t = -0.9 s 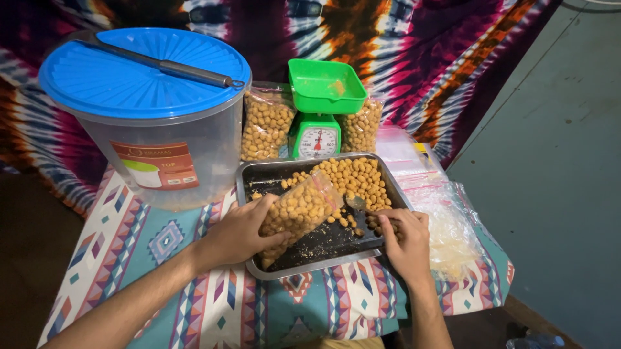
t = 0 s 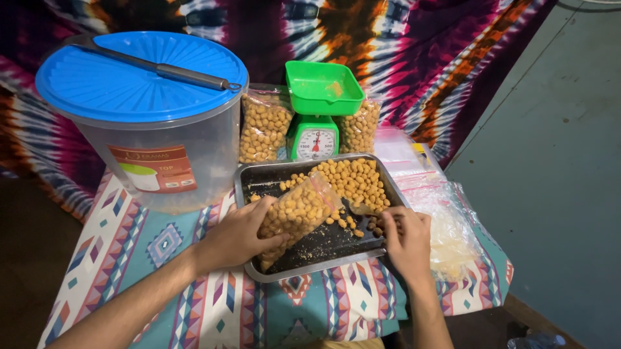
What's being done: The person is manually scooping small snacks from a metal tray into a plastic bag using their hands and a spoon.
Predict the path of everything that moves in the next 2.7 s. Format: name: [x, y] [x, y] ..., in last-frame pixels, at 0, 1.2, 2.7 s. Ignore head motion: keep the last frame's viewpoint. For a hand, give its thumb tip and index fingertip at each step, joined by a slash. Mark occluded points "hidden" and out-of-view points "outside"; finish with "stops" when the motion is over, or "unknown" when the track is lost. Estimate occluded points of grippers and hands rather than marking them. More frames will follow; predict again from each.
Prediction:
right hand: [384, 213]/[383, 222] [401, 219]/[388, 221] [382, 224]/[376, 222]

